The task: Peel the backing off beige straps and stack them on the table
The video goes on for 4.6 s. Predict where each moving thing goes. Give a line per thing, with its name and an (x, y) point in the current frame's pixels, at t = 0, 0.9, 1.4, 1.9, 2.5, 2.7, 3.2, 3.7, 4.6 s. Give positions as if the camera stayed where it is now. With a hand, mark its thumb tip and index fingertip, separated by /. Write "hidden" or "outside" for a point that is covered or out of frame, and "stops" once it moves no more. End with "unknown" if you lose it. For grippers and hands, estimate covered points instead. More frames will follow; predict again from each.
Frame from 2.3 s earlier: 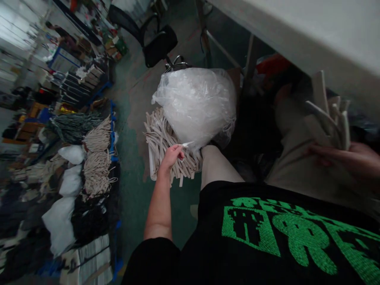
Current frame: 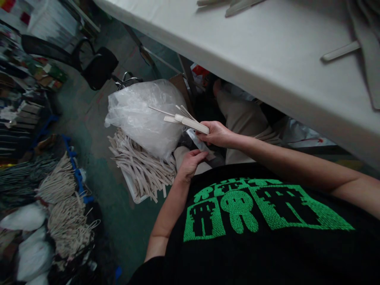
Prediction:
bundle of beige straps: (193, 124) (215, 143) (212, 138) (224, 137) (208, 133) (210, 136) (214, 143) (208, 137) (219, 144)
translucent white backing strip: (199, 142) (187, 135) (187, 139) (184, 143) (182, 138) (176, 137) (181, 135) (181, 132) (192, 139)
left hand: (209, 152)/(207, 153) (194, 134)/(192, 137) (199, 138)/(198, 141) (194, 139)/(194, 142) (194, 137)/(195, 143) (201, 140)/(201, 143) (201, 142)/(200, 145) (207, 142)/(206, 146) (208, 143)/(206, 146)
right hand: (196, 138)/(198, 136) (215, 157)/(219, 155) (215, 151)/(218, 151) (226, 150)/(230, 148) (209, 144)/(215, 146) (212, 146)/(216, 147) (214, 150)/(221, 152) (215, 145)/(222, 148) (225, 152)/(230, 154)

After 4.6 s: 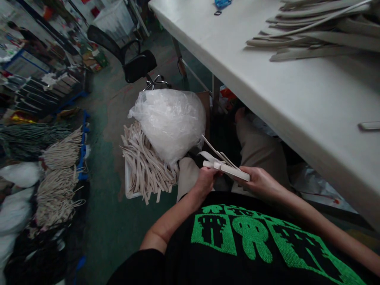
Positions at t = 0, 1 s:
bundle of beige straps: (231, 169) (248, 151)
left hand: (220, 165)/(218, 167) (217, 162)/(235, 174)
right hand: (235, 179)/(240, 184) (234, 168)/(233, 168)

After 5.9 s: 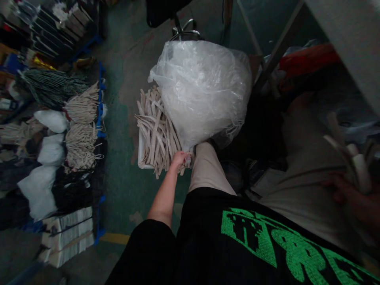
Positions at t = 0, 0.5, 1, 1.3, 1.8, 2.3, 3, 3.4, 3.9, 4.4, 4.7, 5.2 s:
bundle of beige straps: hidden hidden (325, 155) (348, 121) outside (307, 109) (364, 211) (324, 232) (306, 218) (293, 215) (296, 208) (275, 197)
translucent white backing strip: (188, 154) (218, 150) (294, 172) (288, 167) (271, 152) (254, 160) (243, 153) (241, 150) (241, 152) (241, 152) (244, 155) (241, 152)
left hand: (188, 154)/(190, 157) (223, 159)/(223, 148) (292, 201)/(289, 184) (273, 193)/(266, 183) (223, 179)/(220, 176) (224, 192)/(217, 192) (245, 150)/(243, 156) (240, 149)/(241, 154) (240, 151)/(243, 155) (247, 153)/(244, 157) (253, 159)/(248, 160) (257, 159)/(254, 161)

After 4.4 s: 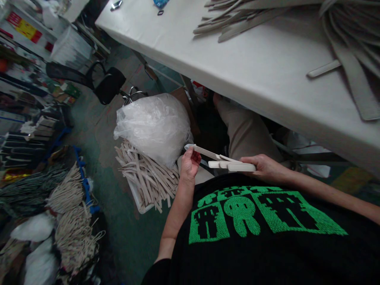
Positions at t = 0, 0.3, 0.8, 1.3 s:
bundle of beige straps: (233, 165) (231, 159) (218, 161) (225, 158)
left hand: (191, 146)/(193, 149) (196, 147)/(196, 149) (200, 146)/(200, 148) unknown
right hand: (243, 173)/(241, 175) (236, 167)/(239, 170) (227, 170)/(218, 155) (231, 162)/(227, 161)

